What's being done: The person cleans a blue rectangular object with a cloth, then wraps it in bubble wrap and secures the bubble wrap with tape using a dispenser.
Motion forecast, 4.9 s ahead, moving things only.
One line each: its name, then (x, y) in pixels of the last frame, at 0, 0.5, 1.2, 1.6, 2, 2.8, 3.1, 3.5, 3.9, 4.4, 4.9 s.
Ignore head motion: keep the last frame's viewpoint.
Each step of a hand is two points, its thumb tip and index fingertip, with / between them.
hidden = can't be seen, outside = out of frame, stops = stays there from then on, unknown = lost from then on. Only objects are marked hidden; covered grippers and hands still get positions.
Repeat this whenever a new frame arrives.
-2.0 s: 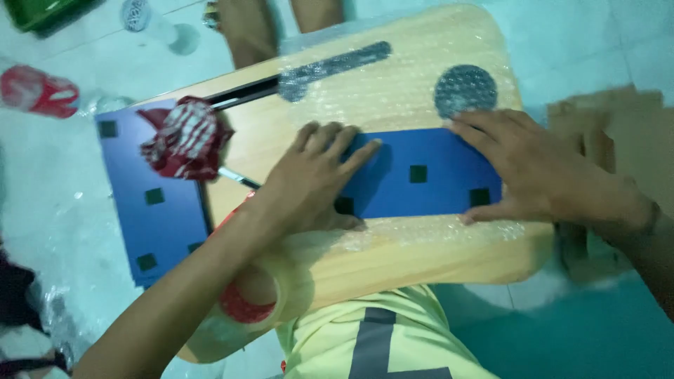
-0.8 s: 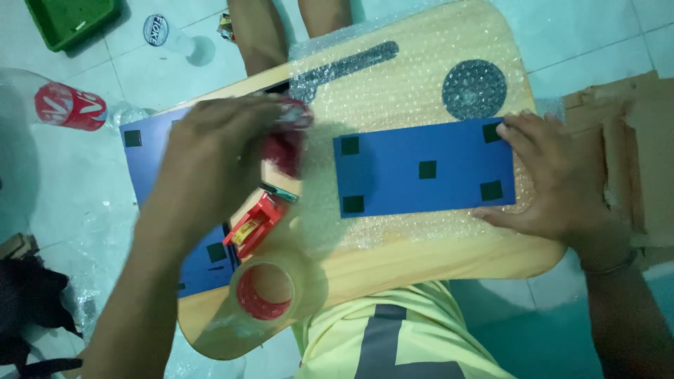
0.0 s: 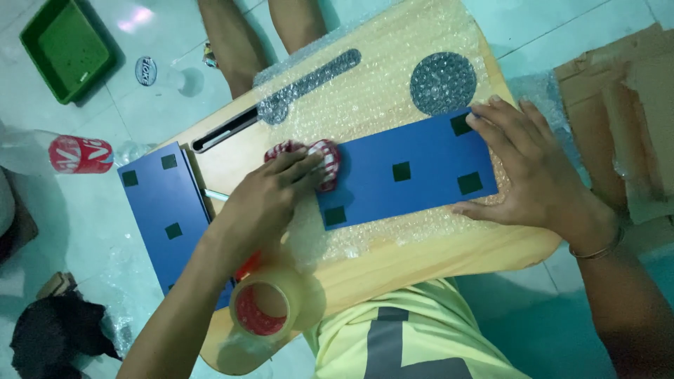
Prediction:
red and white checked cloth: (316, 164) (194, 126) (353, 210) (376, 154) (364, 198) (425, 178) (386, 208) (390, 130) (372, 141) (350, 139) (429, 144)
left hand: (292, 195)/(325, 170) (164, 165)/(189, 131) (360, 244)/(373, 213) (355, 185)/(376, 161) (364, 234)/(387, 215) (420, 216)/(438, 213) (384, 235)/(381, 246) (415, 164)/(433, 156) (379, 170)/(395, 164) (362, 163)/(377, 154) (452, 189)/(458, 192)
right hand: (454, 214)/(468, 118) (457, 218)/(469, 119) (451, 213)/(465, 112) (452, 218)/(469, 117) (454, 220)/(472, 118) (449, 215)/(477, 122) (447, 222)/(481, 119) (444, 221)/(474, 118) (444, 221)/(475, 119) (444, 223)/(474, 119) (442, 215)/(468, 113)

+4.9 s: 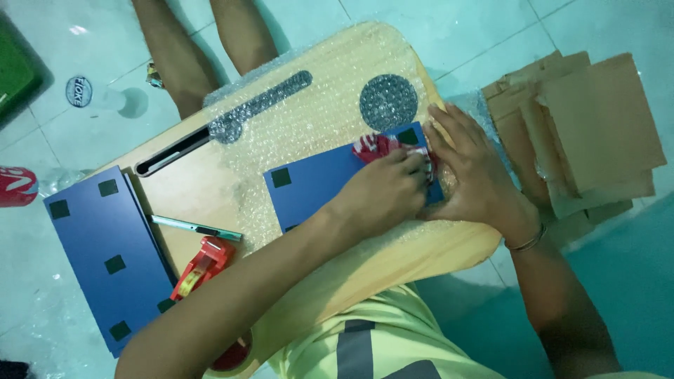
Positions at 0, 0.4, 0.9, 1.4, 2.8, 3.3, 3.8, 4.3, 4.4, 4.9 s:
red and white checked cloth: (388, 154) (367, 184) (290, 214) (291, 176) (387, 151) (339, 190) (314, 207) (322, 146) (318, 156) (317, 217)
left hand: (411, 193)/(416, 196) (383, 212)/(390, 223) (306, 247)/(310, 258) (283, 193)/(302, 185) (415, 196)/(415, 192) (364, 219)/(362, 225) (308, 218)/(322, 228) (343, 179)/(340, 180) (340, 189)/(339, 187) (308, 233)/(329, 242)

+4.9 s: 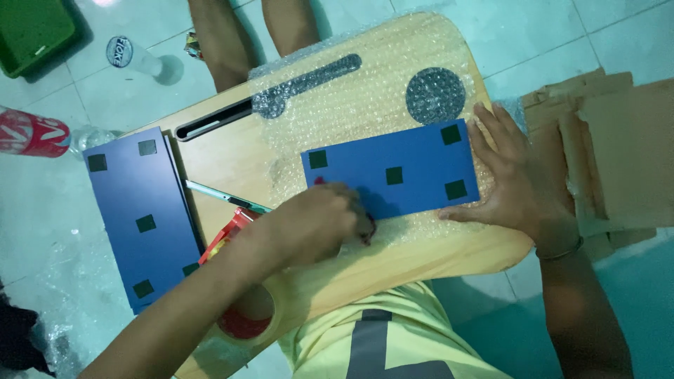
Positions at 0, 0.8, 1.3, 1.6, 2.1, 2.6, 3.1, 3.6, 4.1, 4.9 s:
red and white checked cloth: (348, 211) (317, 167) (329, 178) (335, 196) (348, 189) (288, 194) (182, 158) (153, 171) stops
left hand: (336, 226)/(355, 237) (306, 189)/(323, 180) (312, 193)/(320, 208) (332, 198)/(318, 217) (379, 227)/(376, 227) (276, 211)/(300, 190) (198, 174)/(182, 149) (252, 76)/(212, 109) (243, 61)/(222, 64) (361, 241)/(345, 153)
right hand: (443, 221)/(465, 117) (450, 220)/(466, 121) (448, 220)/(468, 121) (448, 223)/(468, 122) (449, 225)/(471, 125) (451, 222)/(469, 123) (486, 145)/(493, 87) (401, 18)/(402, 38) (406, 7)/(411, 2) (473, 230)/(461, 117)

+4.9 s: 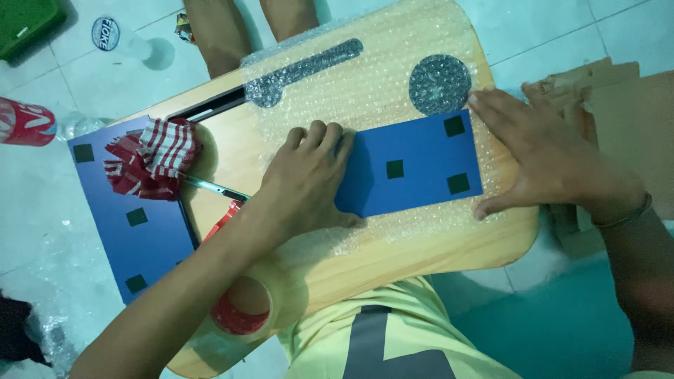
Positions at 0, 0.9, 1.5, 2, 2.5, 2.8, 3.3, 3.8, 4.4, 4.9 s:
blue rectangular panel with black squares: (394, 168) (387, 173) (389, 172) (377, 166) stops
clear bubble wrap sheet: (374, 107) (371, 110) (371, 110) (363, 112) stops
left hand: (363, 229)/(347, 138) (353, 240)/(344, 142) (351, 225)/(350, 136) (316, 251)/(298, 246) (313, 252)/(320, 243) (308, 230)/(315, 222) (292, 215)/(308, 197) (287, 205)/(307, 200) (304, 203)/(303, 207) (305, 208)/(306, 200)
right hand: (478, 218)/(469, 100) (475, 218)/(466, 106) (479, 221)/(469, 118) (381, 234)/(383, 219) (385, 219)/(388, 211) (376, 247)/(380, 206) (395, 209)/(397, 193) (462, 201)/(461, 185) (430, 200)/(429, 185) (391, 224)/(383, 201)

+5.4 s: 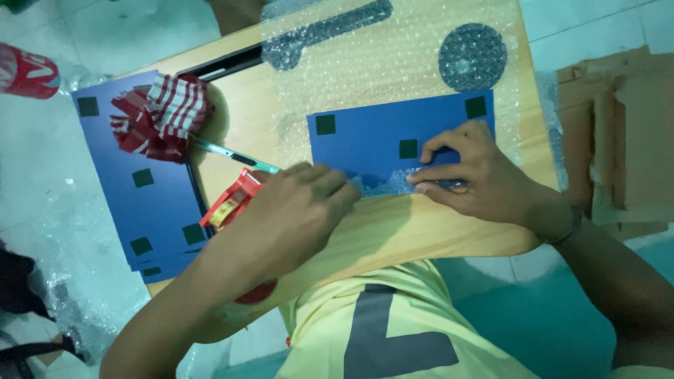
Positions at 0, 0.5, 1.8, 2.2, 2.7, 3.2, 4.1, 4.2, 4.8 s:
clear bubble wrap sheet: (394, 82) (399, 77) (407, 78) stops
small red tape dispenser: (232, 200) (232, 200) (338, 210) (340, 212) (329, 214) (333, 213) (334, 207) stops
left hand: (334, 203)/(348, 205) (324, 200)/(341, 188) (324, 232)/(356, 198) (332, 227)/(356, 198) (328, 235)/(351, 201) (332, 234)/(351, 199) (332, 227)/(350, 190) stops
right hand: (417, 190)/(412, 182) (388, 207)/(390, 179) (365, 203)/(357, 185) (374, 179)/(364, 173) (358, 228)/(364, 228) (373, 226)/(380, 237) (379, 226)/(386, 242) (385, 223)/(392, 238) (382, 223)/(391, 239)

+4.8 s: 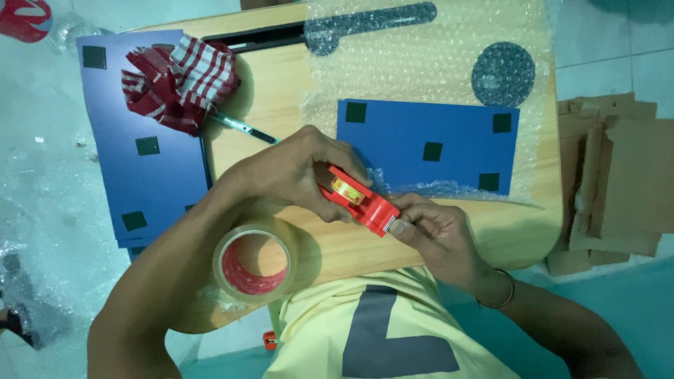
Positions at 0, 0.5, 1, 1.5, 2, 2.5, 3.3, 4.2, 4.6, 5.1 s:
small red tape dispenser: (359, 199) (359, 200) (358, 195) (241, 184) (255, 178) stops
small piece of clear tape: hidden hidden (434, 239) (441, 239) (424, 245) (420, 183) (375, 180) (366, 168) (368, 169) hidden
left hand: (349, 221)/(372, 187) (348, 222)/(371, 188) (347, 211)/(372, 175) (227, 211)/(241, 159) (389, 234)/(399, 221) (419, 182)/(411, 179) (372, 179)/(357, 180) (361, 160)/(364, 148) (362, 158)/(366, 148) (224, 217)/(220, 149)
right hand: (394, 222)/(399, 240) (393, 220)/(399, 236) (417, 230)/(417, 227) (438, 241)/(419, 220) (427, 256)/(410, 228) (431, 223)/(434, 181) (404, 231)/(412, 198) (403, 234)/(415, 218) (411, 234)/(424, 222) (430, 239)/(437, 230)

